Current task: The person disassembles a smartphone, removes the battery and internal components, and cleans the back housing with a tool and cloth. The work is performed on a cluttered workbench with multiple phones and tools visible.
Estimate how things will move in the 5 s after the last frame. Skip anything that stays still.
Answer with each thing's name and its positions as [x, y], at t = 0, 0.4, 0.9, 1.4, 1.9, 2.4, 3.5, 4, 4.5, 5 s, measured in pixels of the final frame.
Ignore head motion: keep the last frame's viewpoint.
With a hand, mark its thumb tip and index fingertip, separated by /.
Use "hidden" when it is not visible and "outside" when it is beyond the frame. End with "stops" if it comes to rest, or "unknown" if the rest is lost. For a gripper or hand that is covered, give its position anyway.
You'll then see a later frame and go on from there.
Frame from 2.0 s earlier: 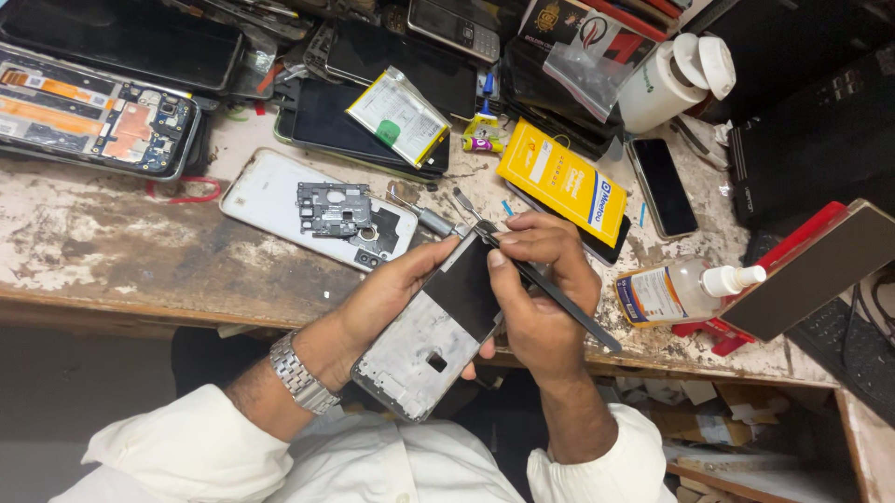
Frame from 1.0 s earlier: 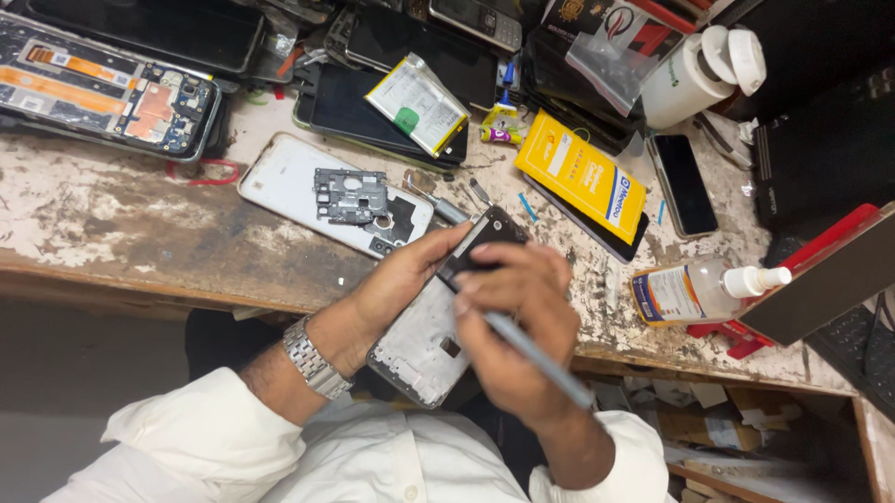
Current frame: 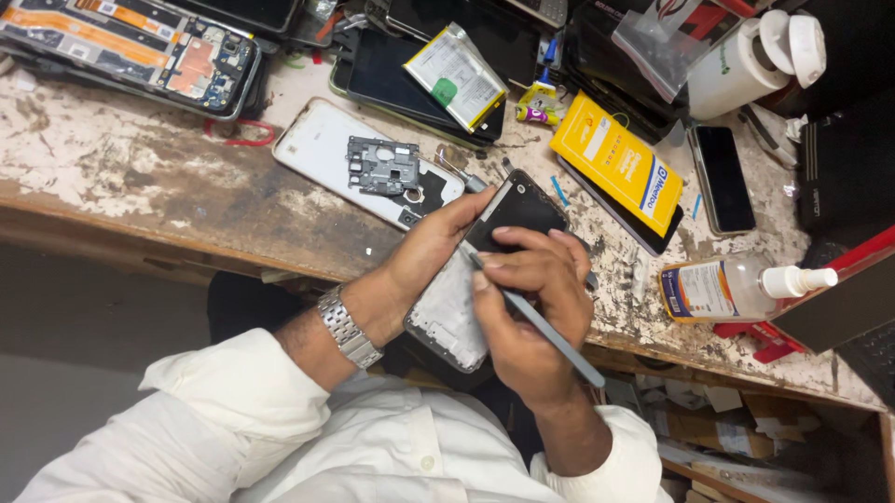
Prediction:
black and silver phone frame: [485, 271] [485, 254] [490, 253] [473, 213] [460, 213] [456, 251] [460, 256] [458, 250] [457, 234] [454, 209]
black tweezers: [540, 323] [491, 394] [511, 386] [550, 365] [556, 370] [525, 393] [488, 414] [492, 408] [534, 381] [505, 388]
left hand: [484, 192]/[524, 200] [480, 192]/[523, 204] [478, 180]/[529, 199] [440, 187]/[467, 129] [442, 243]/[443, 160] [460, 332]/[419, 198] [468, 329]/[427, 204] [467, 322]/[426, 201] [450, 287]/[428, 185] [423, 200]/[448, 154]
right hand: [461, 295]/[473, 296] [443, 322]/[454, 325] [444, 352]/[458, 353] [490, 342]/[502, 336] [502, 338]/[515, 331] [481, 351]/[499, 345] [465, 354]/[473, 339] [470, 349]/[473, 333] [482, 334]/[496, 322] [481, 383]/[486, 345]

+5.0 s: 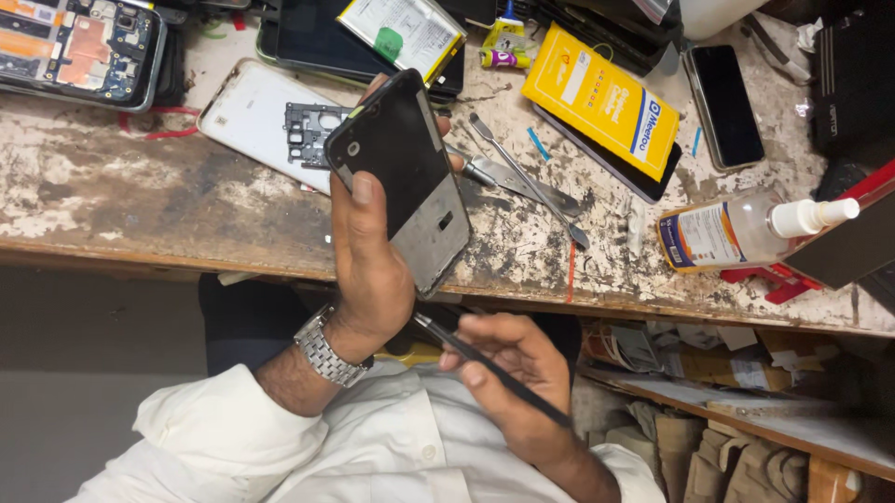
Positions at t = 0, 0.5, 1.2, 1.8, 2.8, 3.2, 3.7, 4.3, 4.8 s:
black tweezers: [492, 367] [547, 323] [554, 308] [550, 306] [538, 312] [535, 332] [522, 335] [520, 336] [533, 316]
left hand: [359, 178]/[391, 117] [436, 181]/[393, 105] [420, 189]/[376, 112] [434, 198]/[396, 119] [431, 192]/[390, 120] stops
right hand: [466, 364]/[468, 323] [510, 297]/[523, 280] [515, 280]/[520, 270] [507, 277]/[510, 269] [493, 283]/[498, 277] [485, 290]/[488, 285] [479, 304]/[483, 296] [476, 309]/[481, 301] [493, 289]/[497, 285]

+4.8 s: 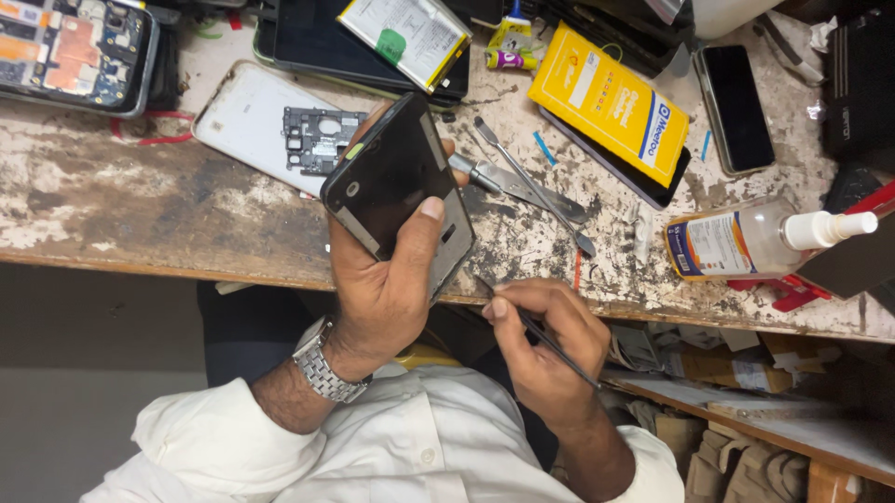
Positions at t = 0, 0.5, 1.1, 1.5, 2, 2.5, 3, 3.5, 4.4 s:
black and silver phone frame: [400, 194] [391, 209] [462, 247] stops
black tweezers: [540, 334] [567, 338] [585, 375] [575, 391] [567, 397] [571, 399] [563, 394] [563, 395] [560, 389]
left hand: [429, 209]/[392, 139] [412, 203]/[364, 120] [467, 242]/[375, 126] [476, 251]/[451, 151] [472, 247]/[445, 151] stops
right hand: [499, 305]/[503, 301] [530, 305]/[542, 281] [544, 331]/[551, 320] [540, 347]/[544, 337] [534, 353]/[536, 345] [538, 352]/[538, 345] [534, 349]/[533, 342] [532, 349]/[533, 339] [529, 341]/[531, 332]

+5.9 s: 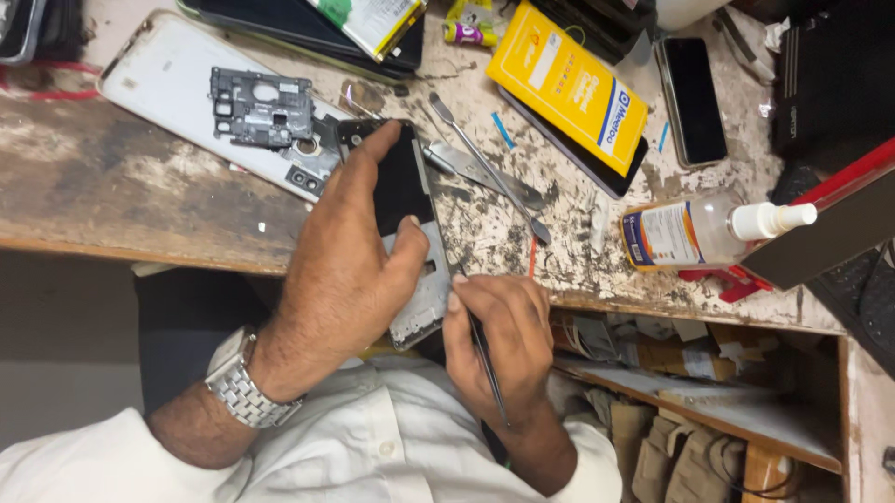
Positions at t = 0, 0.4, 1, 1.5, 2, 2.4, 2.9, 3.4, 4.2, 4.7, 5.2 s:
black and silver phone frame: [407, 231] [406, 229] [405, 230] [408, 231] [407, 232] [409, 235] [395, 287] [401, 295] [392, 293] stops
black tweezers: [484, 352] [483, 345] [480, 320] [471, 271] [460, 223] [469, 252] [501, 296] [511, 312] stops
left hand: [409, 226]/[381, 121] [408, 225]/[380, 125] [410, 227]/[385, 123] [411, 225]/[382, 122] [409, 226]/[384, 126] [410, 230]/[388, 127] [410, 283]/[437, 194] [431, 295]/[453, 187] [418, 286]/[410, 141] [412, 280]/[402, 161] [410, 278]/[399, 151]
right hand: [458, 300]/[464, 290] [452, 282]/[457, 269] [449, 255]/[453, 242] [445, 223]/[447, 207] [437, 202]/[441, 183] [436, 198]/[439, 178] [472, 256]/[479, 243] [480, 263]/[490, 252] stops

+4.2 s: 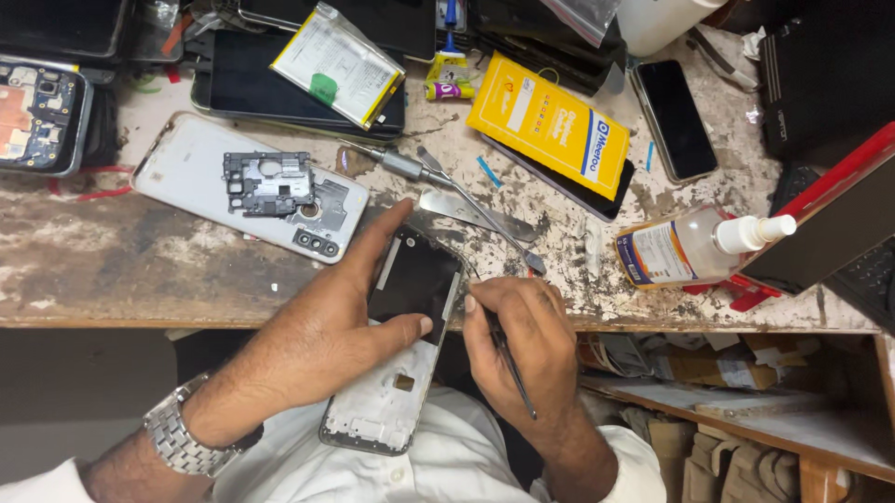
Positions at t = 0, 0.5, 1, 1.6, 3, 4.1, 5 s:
black and silver phone frame: [396, 340] [396, 336] [393, 337] [396, 333] [386, 316] stops
black tweezers: [503, 347] [509, 347] [508, 346] [504, 343] [500, 326] [512, 332] [492, 303]
left hand: [419, 331]/[400, 197] [414, 324]/[397, 214] [412, 323]/[393, 206] [417, 317]/[397, 200] [416, 301]/[410, 194] stops
right hand: [475, 304]/[480, 293] [477, 304]/[483, 293] [476, 301]/[479, 287] [475, 300]/[479, 286] [472, 289]/[471, 269] [480, 295]/[481, 283] [452, 267]/[454, 248]

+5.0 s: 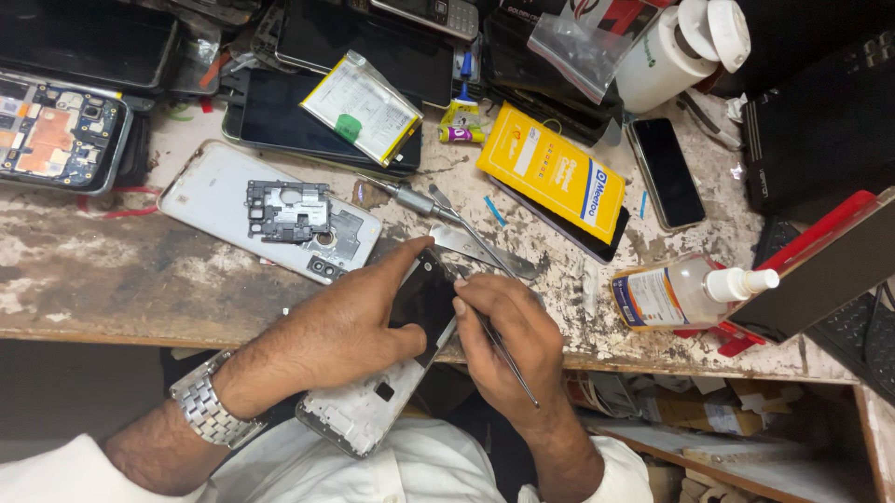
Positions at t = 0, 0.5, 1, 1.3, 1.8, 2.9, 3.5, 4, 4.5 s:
black and silver phone frame: [390, 349] [386, 350] [384, 350] [384, 353] [391, 350] [156, 288] [107, 222] [134, 235] [130, 266]
black tweezers: [498, 342] [491, 339] [489, 337] [479, 326] [583, 330] [499, 237] stops
left hand: [417, 340]/[426, 228] [422, 339]/[423, 229] [419, 340]/[420, 230] [424, 345]/[423, 233] [408, 345]/[403, 246] [43, 208]/[180, 178] outside/[58, 90] [8, 183]/[130, 166] [29, 209]/[123, 182]
right hand: [459, 305]/[462, 287] [456, 302]/[459, 285] [450, 296]/[454, 278] [446, 289]/[446, 269] [528, 275]/[536, 260] [357, 128]/[382, 104] unknown

